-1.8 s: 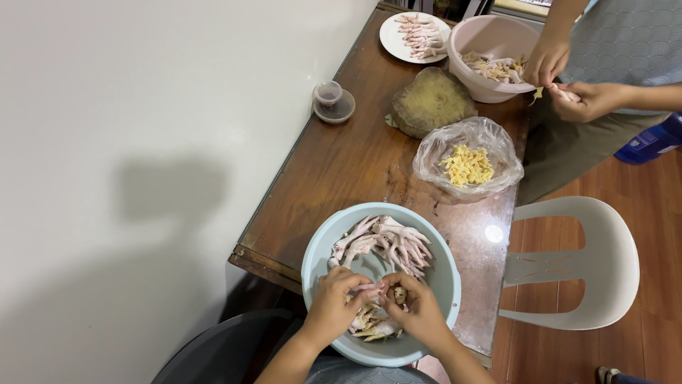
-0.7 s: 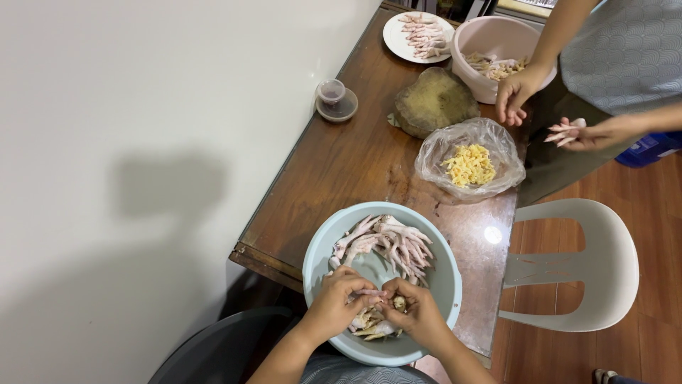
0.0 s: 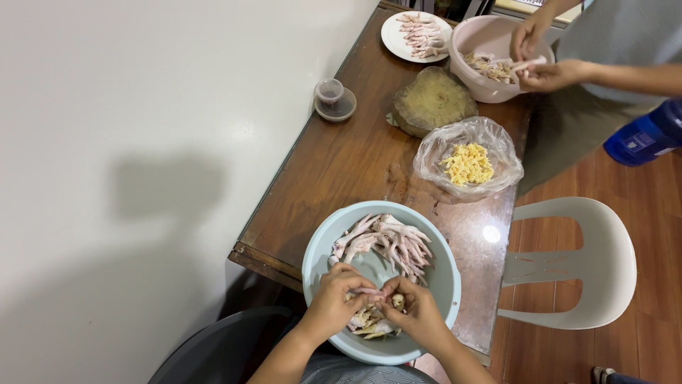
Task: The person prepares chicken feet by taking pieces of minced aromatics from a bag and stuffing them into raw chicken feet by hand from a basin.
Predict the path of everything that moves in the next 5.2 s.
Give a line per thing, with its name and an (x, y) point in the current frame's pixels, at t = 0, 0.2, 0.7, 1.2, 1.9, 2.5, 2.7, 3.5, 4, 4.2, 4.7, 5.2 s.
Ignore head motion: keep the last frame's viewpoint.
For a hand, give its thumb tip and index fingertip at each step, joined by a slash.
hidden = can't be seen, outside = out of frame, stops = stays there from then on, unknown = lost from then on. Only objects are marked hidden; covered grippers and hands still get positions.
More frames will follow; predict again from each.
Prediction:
raw chicken foot: (365, 291) (366, 291) (365, 294) (366, 294) (367, 287) (368, 287) (367, 287) (365, 279) (356, 275) (356, 279) (369, 272) (360, 228)
bunch of yellow chicken skin scraps: (399, 301) (400, 299) (401, 299) (401, 298) (405, 292) (397, 295) (398, 299) (404, 289) (402, 292) (398, 286) (394, 281) (390, 277)
left hand: (378, 300)/(377, 291) (374, 299)/(377, 290) (376, 301)/(377, 293) (377, 301)/(379, 293) (375, 294)/(373, 286) (378, 294)/(374, 287) (377, 293)/(375, 287) (375, 285)/(373, 251) (351, 262)/(360, 257) (353, 264)/(365, 260) (368, 275)/(370, 263) (350, 229)/(364, 207)
right hand: (381, 304)/(382, 297) (383, 301)/(381, 292) (388, 302)/(385, 295) (388, 301)/(384, 296) (390, 292)/(388, 288) (384, 303)/(382, 295) (381, 305)/(386, 304) (393, 288)/(386, 285) (402, 275)/(390, 281) (398, 279)/(389, 287) (378, 284)/(378, 284) (403, 285)/(391, 267)

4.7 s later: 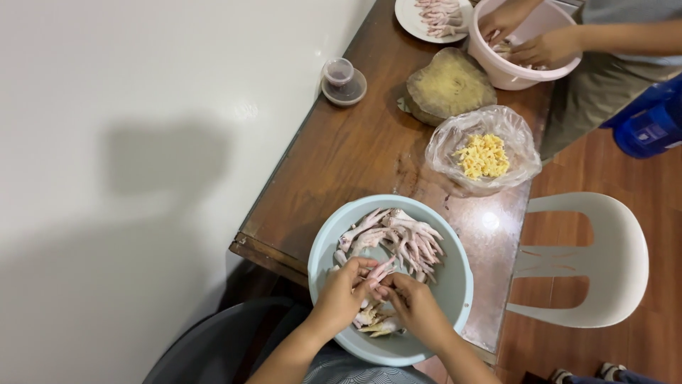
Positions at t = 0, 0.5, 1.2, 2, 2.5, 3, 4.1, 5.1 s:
raw chicken foot: (375, 276) (367, 231) hidden hidden hidden hidden hidden hidden
raw chicken foot: hidden hidden hidden hidden hidden (340, 292) (376, 302) (381, 302)
bunch of yellow chicken skin scraps: (401, 287) (396, 282) (400, 270) hidden hidden hidden hidden hidden
left hand: (374, 280)/(376, 267) (357, 232)/(372, 208) (407, 275)/(405, 259) (457, 186)/(457, 185) (332, 314)/(331, 262) (332, 301)/(352, 273) (373, 300)/(373, 292) (379, 312)/(379, 300)
right hand: (384, 289)/(383, 289) (410, 291)/(398, 271) (410, 279)/(402, 268) (492, 204)/(486, 193) (359, 307)/(347, 272) (343, 302)/(343, 289) (398, 300)/(392, 296) (393, 296)/(394, 281)

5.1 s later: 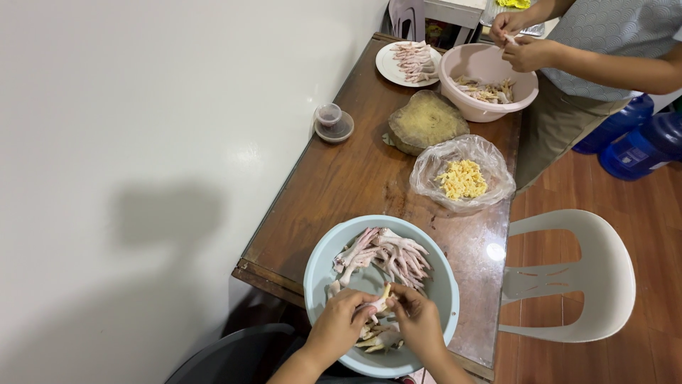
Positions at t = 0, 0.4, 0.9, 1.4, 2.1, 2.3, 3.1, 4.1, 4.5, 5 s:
left hand: (374, 309)/(374, 299) (364, 300)/(369, 292) (362, 299)/(370, 294) (358, 299)/(366, 293) (347, 288)/(357, 287) (349, 282)/(358, 286) (377, 299)/(369, 298) (375, 305)/(372, 294) (371, 300)/(368, 294) (365, 284)/(366, 290)
right hand: (388, 299)/(389, 285) (410, 293)/(401, 281) (383, 305)/(384, 282) (380, 313)/(379, 282) (390, 326)/(390, 290) (392, 320)/(386, 297) (386, 313)/(391, 318) (378, 310)/(378, 289) (383, 313)/(382, 303) (399, 302)/(396, 308)

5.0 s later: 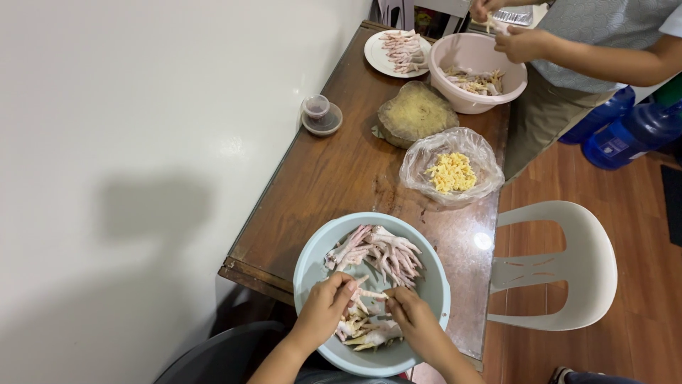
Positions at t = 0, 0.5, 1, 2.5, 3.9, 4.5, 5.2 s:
raw chicken foot: (358, 293) (359, 294) (359, 296) (363, 292) (390, 233) hidden hidden
bunch of yellow chicken skin scraps: hidden hidden hidden hidden (408, 258) (459, 158) hidden
left hand: (356, 283)/(357, 289) (359, 283)/(355, 285) (357, 279)/(355, 286) (365, 304)/(361, 291) (395, 240)/(401, 230) (433, 169)/(435, 149) (333, 280)/(341, 271)
right hand: (390, 301)/(387, 306) (378, 299)/(382, 312) (387, 298)/(391, 312) (376, 298)/(373, 303) (408, 259)/(403, 251) (464, 170)/(463, 148) (350, 292)/(353, 288)

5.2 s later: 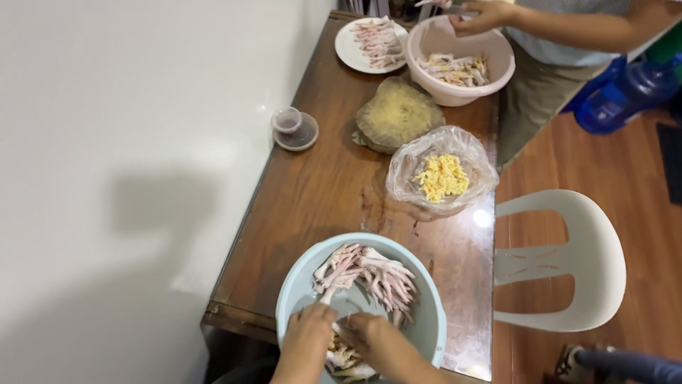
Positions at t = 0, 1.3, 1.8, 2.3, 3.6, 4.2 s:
raw chicken foot: (337, 329) (360, 357) (362, 357) (360, 363) (357, 345) (353, 355)
left hand: (326, 327)/(334, 315) (355, 359)/(345, 373) (353, 364)/(344, 371) (350, 361)/(342, 368) (338, 353)/(342, 347) (339, 354)/(339, 350)
right hand: (346, 338)/(349, 332) (369, 359)/(365, 347) (377, 350)/(369, 343) (373, 362)/(368, 352) (390, 337)/(390, 331) (392, 351)/(371, 324)

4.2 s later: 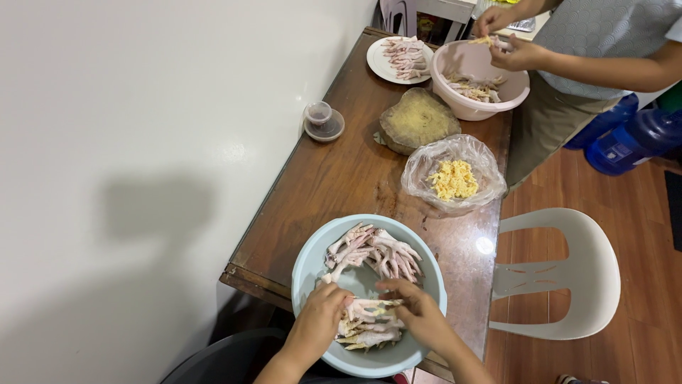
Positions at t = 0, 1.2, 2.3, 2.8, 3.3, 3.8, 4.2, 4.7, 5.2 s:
raw chicken foot: (360, 306) (364, 310) (364, 312) (363, 300) (355, 286) (359, 305) (359, 304) (404, 225) (398, 174)
left hand: (349, 301)/(349, 300) (356, 304)/(354, 304) (349, 308)/(355, 303) (347, 300)/(349, 294) (345, 283)/(345, 285) (360, 312)/(354, 300) (363, 312)/(361, 297) (401, 230)/(400, 219) (398, 176)/(395, 169)
right hand: (395, 309)/(378, 283) (390, 322)/(390, 319) (383, 312)/(381, 308) (369, 313)/(365, 326) (376, 304)/(378, 323) (376, 312)/(375, 287) (375, 295)/(376, 292) (435, 236)/(432, 226) (445, 146)/(435, 135)

